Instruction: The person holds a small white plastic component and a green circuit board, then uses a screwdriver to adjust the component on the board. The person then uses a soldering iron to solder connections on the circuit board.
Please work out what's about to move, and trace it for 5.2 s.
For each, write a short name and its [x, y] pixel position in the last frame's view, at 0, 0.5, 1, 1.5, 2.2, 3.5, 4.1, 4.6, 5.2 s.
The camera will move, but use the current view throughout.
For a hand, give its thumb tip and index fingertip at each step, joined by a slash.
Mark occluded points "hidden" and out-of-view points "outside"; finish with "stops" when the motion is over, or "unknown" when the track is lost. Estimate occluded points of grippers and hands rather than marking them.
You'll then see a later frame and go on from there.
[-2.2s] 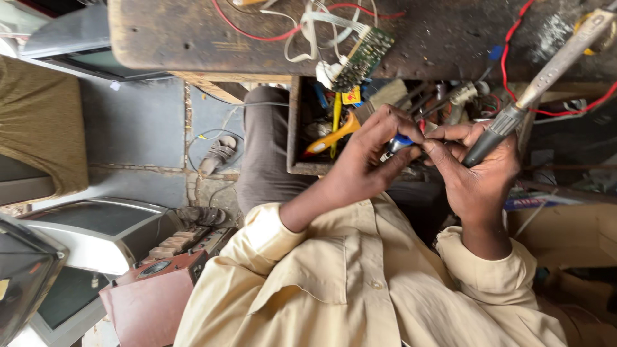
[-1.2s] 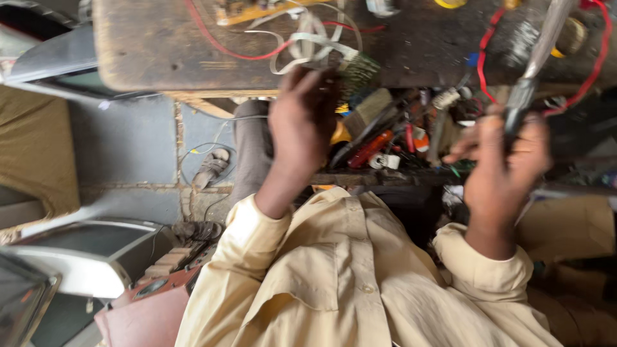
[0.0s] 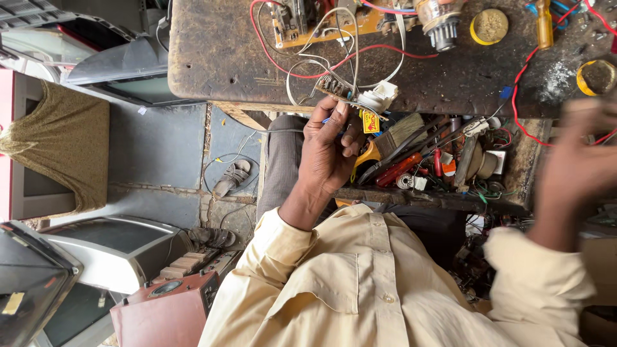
blue spool of solder wire: [328, 120] [324, 142] [322, 158] [284, 175] [450, 101] [471, 64] stops
small circuit board with white socket: [357, 100] [365, 107] [379, 125] [376, 121] hidden [396, 113] stops
round yellow tin of flux paste: [489, 27] [489, 27] [489, 27] [489, 27] [489, 27] [489, 27] [489, 27] [477, 31] [428, 100]
thin red lead wire: [299, 76] [299, 76] [299, 76] [299, 76] [299, 76] [283, 77] [303, 84] [289, 83] [290, 85]
left hand: [343, 107]/[342, 107] [348, 116]/[351, 99] [341, 150]/[340, 147] [298, 174]/[291, 158] [415, 113]/[415, 68] [400, 100]/[413, 92] [399, 123]/[412, 111] [390, 113]/[394, 102] [401, 111]/[403, 99]
right hand: [571, 114]/[606, 104] [381, 111]/[390, 86] [413, 119]/[392, 98] [413, 126]/[399, 111] [452, 112]/[466, 90] [442, 106]/[454, 89] [560, 92]/[609, 84] [470, 44]/[502, 32] [417, 117]/[457, 74]

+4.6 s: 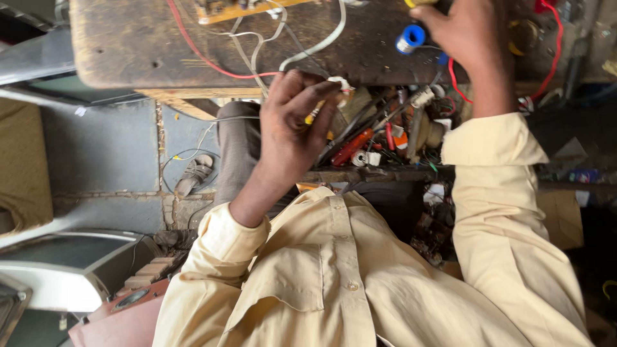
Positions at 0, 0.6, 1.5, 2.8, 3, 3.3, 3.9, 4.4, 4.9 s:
soldering iron with black handle: [581, 43] [581, 43] [581, 43] [581, 43] [581, 43] [581, 43] [581, 43] [581, 43] [529, 77]
small circuit board with white socket: [335, 93] [335, 93] [335, 93] [353, 72] [357, 67] [361, 64] stops
round yellow tin of flux paste: [420, 3] [370, 80] [473, 14] stops
thin red lead wire: [227, 73] [226, 76] [228, 78] [219, 75] [220, 72] [217, 69] [202, 64] [200, 58] [207, 66]
left hand: [337, 97]/[339, 85] [349, 94]/[349, 81] [334, 113]/[335, 103] [348, 82]/[348, 73] [351, 77]/[349, 70] [352, 77]/[348, 69] [344, 77]/[343, 70] [338, 77]/[339, 72] [345, 74]/[342, 69]
right hand: [418, 18]/[448, 3] [367, 99]/[397, 50] [444, 53]/[474, 27] [360, 45]/[357, 41] [361, 42]/[360, 33] [369, 47]/[371, 28] [549, 107]/[560, 98] [587, 85]/[612, 83] [546, 110]/[554, 105]

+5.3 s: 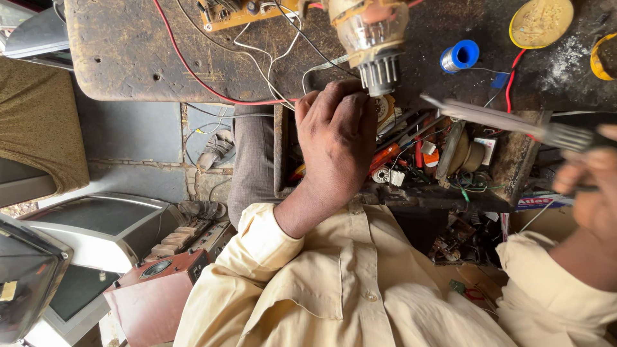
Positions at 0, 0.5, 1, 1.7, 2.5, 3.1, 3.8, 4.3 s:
soldering iron with black handle: [550, 133] [486, 111] [488, 104] [491, 91] [487, 90] [486, 94] [510, 96] hidden
thin red lead wire: [212, 92] [211, 94] [209, 93] [212, 92] [212, 91] [210, 92] [211, 89] [184, 79]
left hand: [370, 103]/[366, 99] [371, 104]/[368, 101] [370, 105]/[368, 100] [369, 106]/[371, 97] [364, 111]/[370, 96] [362, 110]/[369, 95] [361, 109]/[368, 97] [340, 114]/[346, 89]
right hand: [579, 149]/[582, 139] [532, 120]/[544, 113] [540, 109]/[545, 99] [542, 99]/[546, 79] [532, 111]/[535, 87] [531, 108]/[534, 83] [552, 106]/[554, 91] outside

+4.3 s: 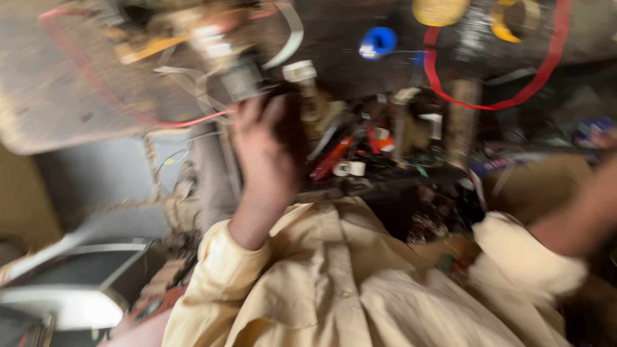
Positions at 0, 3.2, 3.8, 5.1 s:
soldering iron with black handle: hidden [519, 44] [429, 102] [430, 58]
thin red lead wire: [130, 112] [170, 114] stops
left hand: [292, 120]/[292, 97] [324, 101]/[319, 98] [325, 104]/[320, 102] [322, 102]/[318, 96]
right hand: outside/[605, 101] [540, 132]/[542, 115] [471, 110]/[480, 98] [478, 50]/[471, 36]

